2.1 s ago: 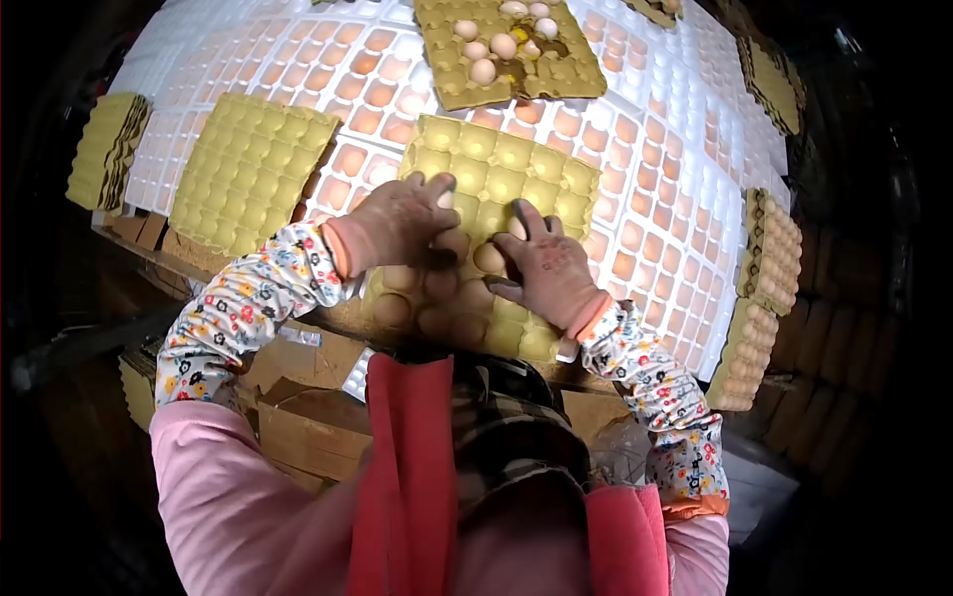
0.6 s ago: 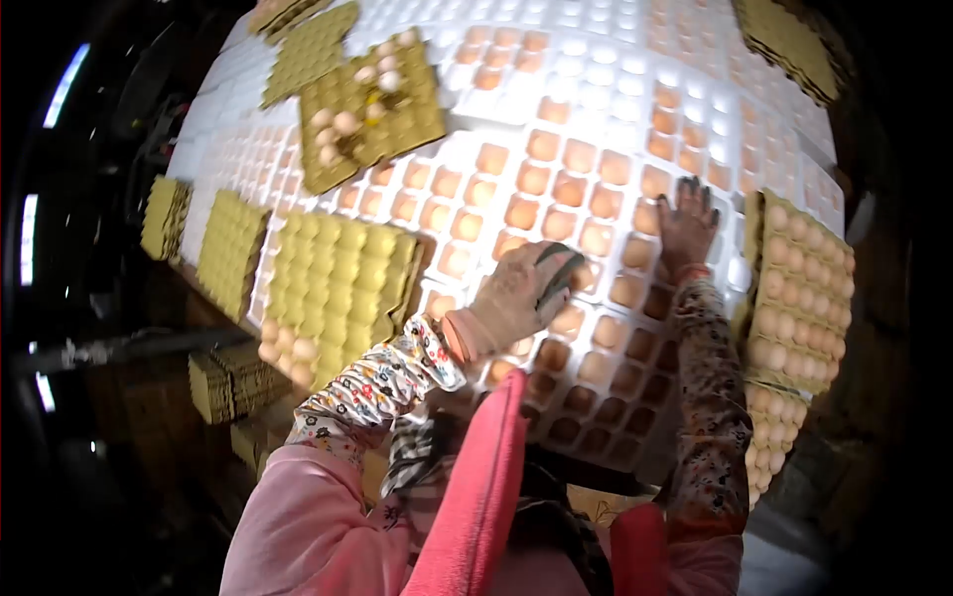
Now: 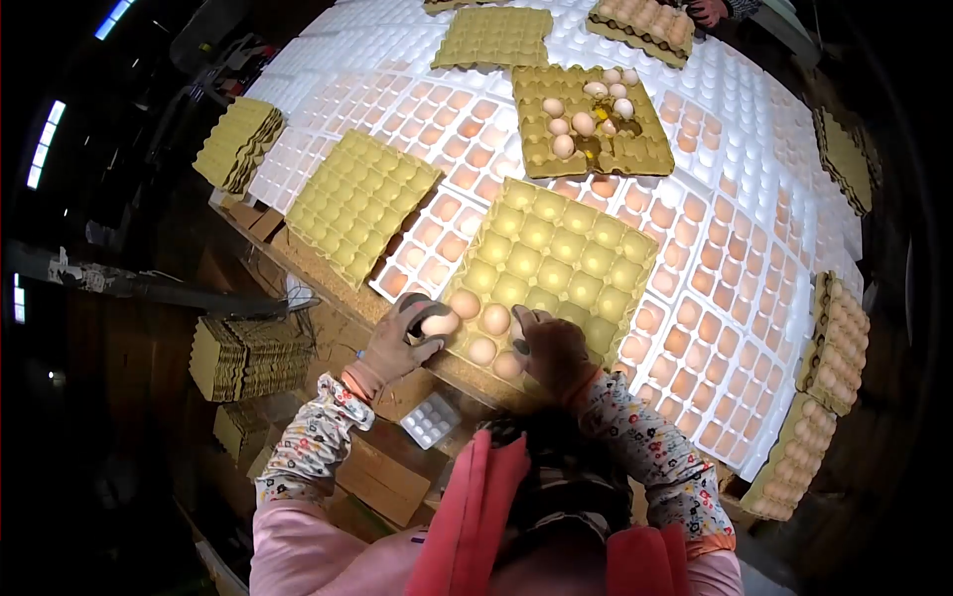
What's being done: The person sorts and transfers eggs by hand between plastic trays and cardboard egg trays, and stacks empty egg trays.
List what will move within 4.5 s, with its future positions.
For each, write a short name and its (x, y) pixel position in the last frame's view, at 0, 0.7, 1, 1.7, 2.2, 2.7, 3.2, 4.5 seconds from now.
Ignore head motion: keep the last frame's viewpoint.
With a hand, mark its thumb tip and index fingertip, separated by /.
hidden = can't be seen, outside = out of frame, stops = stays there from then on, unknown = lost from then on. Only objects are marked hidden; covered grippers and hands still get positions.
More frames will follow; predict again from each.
yellow-green cardboard egg tray: (545, 283) (545, 283) (545, 283) (545, 283) (545, 283) (546, 284) (307, 199) (342, 187)
handful of brown eggs: (439, 322) (474, 325) (475, 325) (760, 245) hidden hidden hidden hidden
handful of brown eggs: (520, 328) (547, 321) (511, 358) (793, 257) hidden hidden hidden hidden
left hand: (439, 335)/(440, 307) (466, 370)/(479, 338) (467, 360)/(483, 320) (755, 275)/(766, 239) (738, 171)/(742, 157) (632, 358)/(607, 311) (282, 265)/(292, 244) (449, 252)/(459, 228)
right hand: (516, 347)/(517, 308) (530, 334)/(536, 308) (504, 385)/(519, 351) (795, 263)/(790, 251) (768, 163)/(763, 156) (776, 311)/(766, 300) (696, 364)/(687, 353) (480, 305)/(498, 292)

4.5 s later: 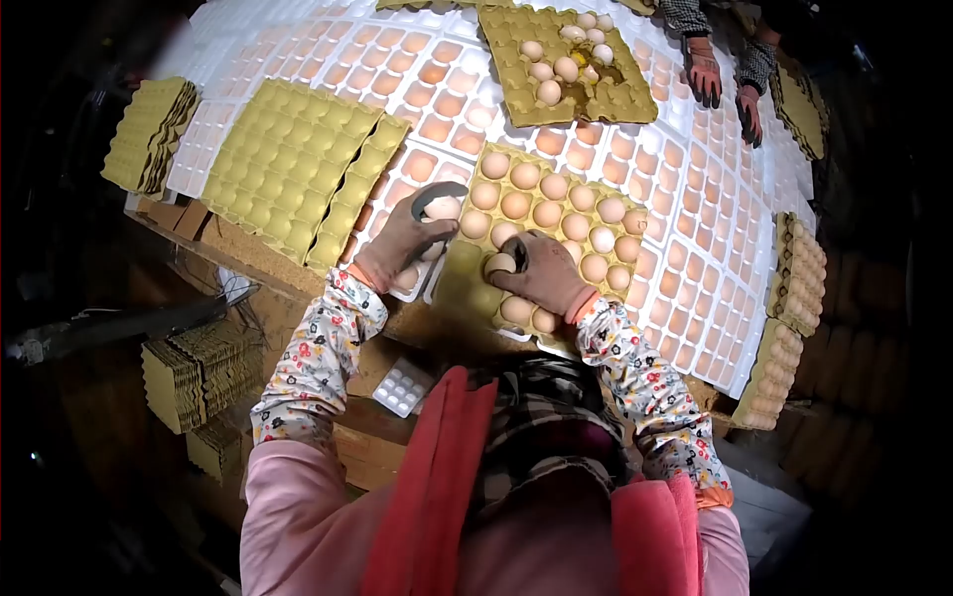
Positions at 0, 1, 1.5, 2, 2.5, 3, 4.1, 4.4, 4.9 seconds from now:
cardboard tray with broken eggs: (567, 66) (567, 66) (567, 66) (567, 66) (565, 65) (689, 126) (723, 158) stops
handful of brown eggs: (441, 213) (618, 204) (668, 99) hidden hidden hidden hidden hidden hidden
handful of brown eggs: (500, 267) (667, 230) (692, 120) (669, 94) hidden hidden hidden hidden hidden
handful of brown eggs: hidden hidden hidden hidden hidden hidden (584, 300) (580, 271) (572, 222)
handful of brown eggs: hidden hidden hidden hidden hidden hidden (633, 335) (610, 308) (626, 274)
left hand: (457, 222)/(459, 191) (634, 192)/(623, 186) (675, 122)/(671, 115) (672, 96)/(676, 75) (518, 69)/(492, 64) (663, 108)/(655, 98) (597, 313)/(597, 299) (593, 311)/(593, 283) (592, 277)/(601, 254)
right hand: (498, 277)/(511, 259) (669, 221)/(649, 211) (692, 132)/(692, 113) (668, 94)/(668, 86) (641, 53)/(637, 54) (740, 174)/(736, 167) (633, 342)/(640, 320) (606, 328)/(618, 293) (623, 300)/(630, 269)

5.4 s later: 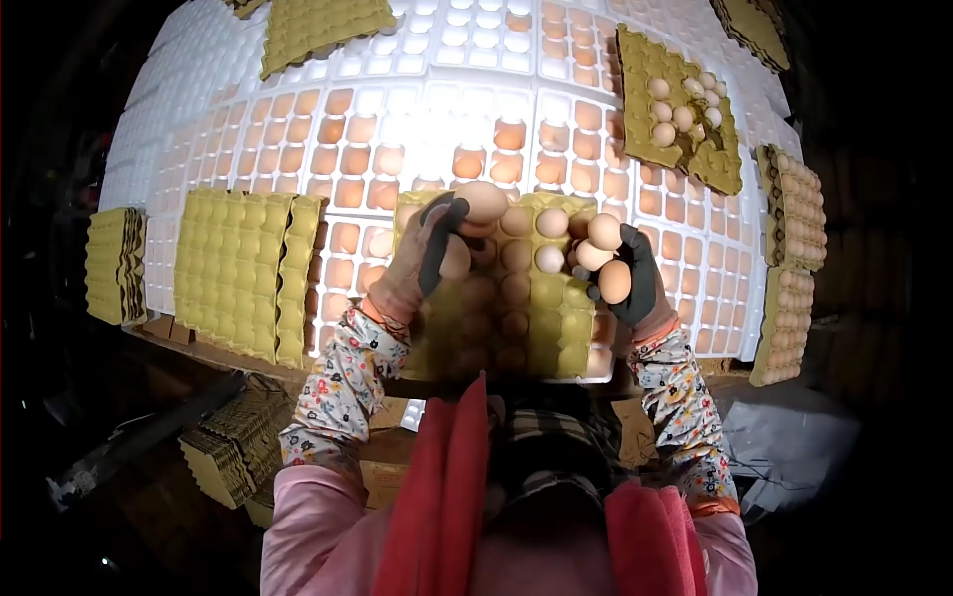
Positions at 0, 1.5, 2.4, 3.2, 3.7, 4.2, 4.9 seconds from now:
handful of brown eggs: hidden (405, 255) (380, 187) (367, 54) hidden hidden hidden
handful of brown eggs: hidden (486, 220) (484, 228) (405, 57) hidden hidden hidden
handful of brown eggs: hidden hidden hidden hidden hidden (495, 199) (498, 228)
handful of brown eggs: hidden hidden hidden hidden (580, 247) (581, 256) (534, 275)
left hand: (460, 207)/(477, 203) (408, 278)/(404, 236) (360, 167)/(384, 174) (379, 51)/(375, 34) (505, 243)/(520, 214) (494, 177)/(503, 171) (504, 260)/(511, 224)
right hand: (610, 238)/(584, 227) (464, 204)/(467, 205) (485, 265)/(488, 232) (401, 40)/(396, 41) (593, 248)/(597, 208) (579, 282)/(579, 243) (524, 298)/(529, 269)

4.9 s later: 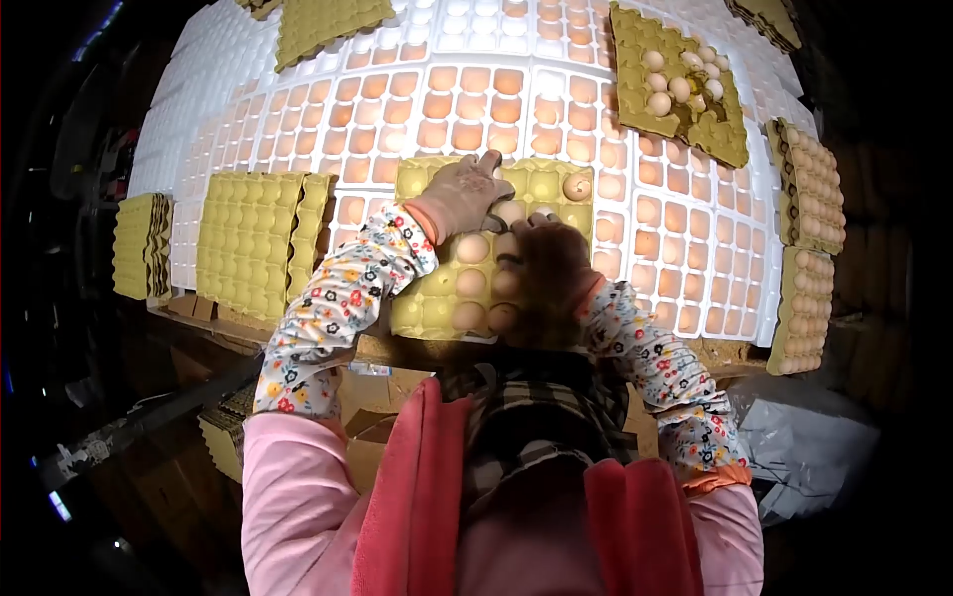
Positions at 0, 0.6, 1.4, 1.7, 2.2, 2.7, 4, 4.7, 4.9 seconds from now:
white egg: (539, 220) (539, 220) (539, 220) (539, 220) (539, 220) (539, 220) (558, 277) (504, 33) (502, 10)
speckled brown egg: (576, 186) (576, 186) (576, 186) (576, 186) (576, 186) (590, 178) (531, 241) (490, 7) (475, 4)
handful of brown eggs: (488, 194) (448, 182) (514, 28) hidden hidden hidden hidden hidden hidden
handful of brown eggs: (524, 238) (494, 243) (552, 63) hidden hidden hidden hidden hidden hidden
handful of brown eggs: hidden hidden hidden hidden hidden (473, 303) (460, 297) (450, 39) hidden
left hand: (495, 224)/(503, 191) (433, 154)/(468, 167) (516, 37)/(506, 22) (504, 47)/(494, 35) (468, 56)/(468, 44) (447, 338)/(447, 292) (471, 320)/(473, 284) (450, 45)/(461, 23) (466, 1)/outside
right hand: (514, 261)/(520, 232) (489, 263)/(480, 231) (550, 83)/(552, 64) (547, 46)/(536, 31) (565, 52)/(560, 49) (598, 183)/(597, 163) (527, 268)/(519, 240) (489, 4)/outside outside

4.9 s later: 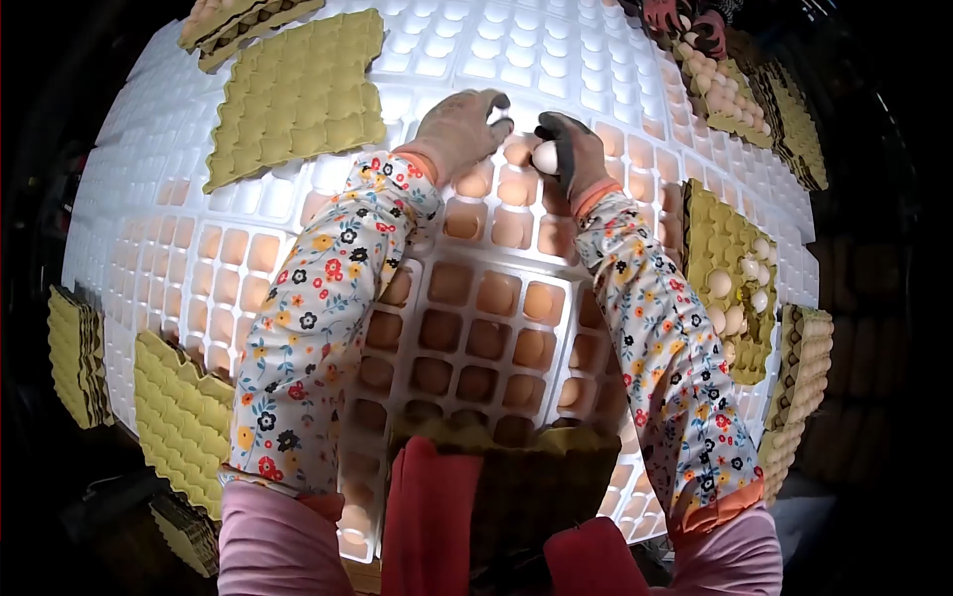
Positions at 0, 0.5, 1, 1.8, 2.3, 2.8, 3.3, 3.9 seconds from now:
yellow-green cardboard egg tray: (503, 499) (503, 499) (469, 528) (182, 454) (160, 464) (116, 455) (197, 454) (206, 458)
white egg: (548, 156) (742, 265) hidden hidden hidden hidden hidden hidden
left hand: (508, 145)/(498, 122) (482, 448)/(502, 423) outside/(469, 579) (263, 507)/(215, 473) (225, 503)/(189, 471) (210, 513)/(189, 488) (295, 492)/(245, 470) (754, 512)/(745, 492)
right hand: (540, 129)/(539, 126) (752, 256)/(745, 251) (678, 526)/(677, 493) (632, 557)/(622, 541) (610, 567)/(601, 557) (628, 568)/(618, 560) (643, 577)/(644, 564) (793, 468)/(794, 461)

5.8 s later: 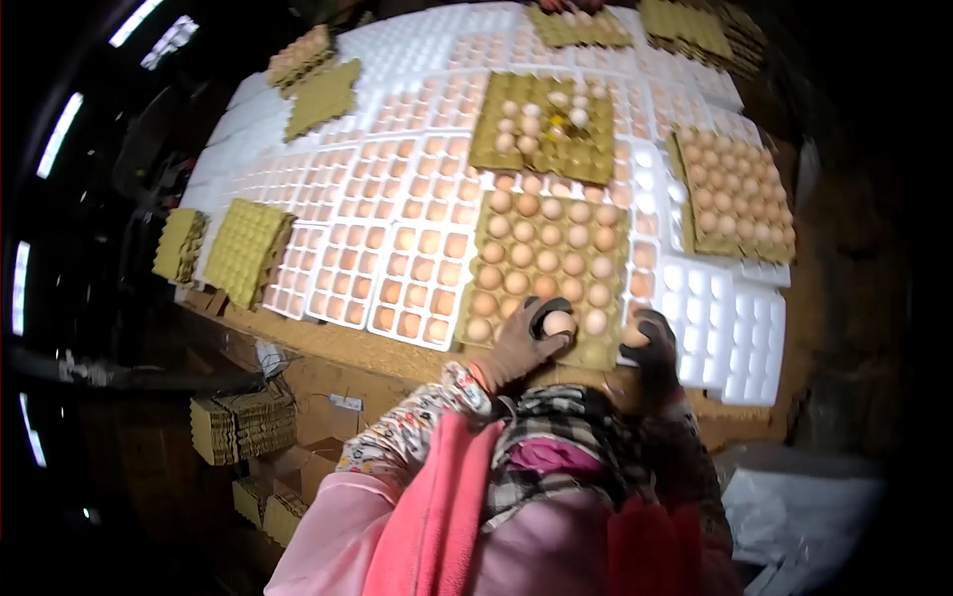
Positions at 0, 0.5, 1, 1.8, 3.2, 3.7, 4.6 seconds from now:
handful of brown eggs: (558, 323) (545, 301) (576, 272) (679, 340) hidden hidden hidden
handful of brown eggs: (636, 334) (625, 324) (618, 285) (702, 343) hidden hidden hidden
handful of brown eggs: hidden hidden hidden hidden (561, 187) (596, 230) hidden
handful of brown eggs: hidden hidden hidden hidden (608, 214) (664, 340) (749, 349)
left hand: (567, 340)/(562, 308) (558, 311)/(551, 286) (562, 302)/(578, 269) (685, 308)/(686, 275) (576, 216)/(575, 205) (607, 219)/(604, 230) (731, 327)/(732, 299)
right hand: (627, 333)/(628, 326) (620, 314)/(627, 305) (601, 308)/(622, 285) (703, 287)/(705, 272) (611, 240)/(608, 206) (669, 325)/(656, 322) (748, 348)/(745, 337)

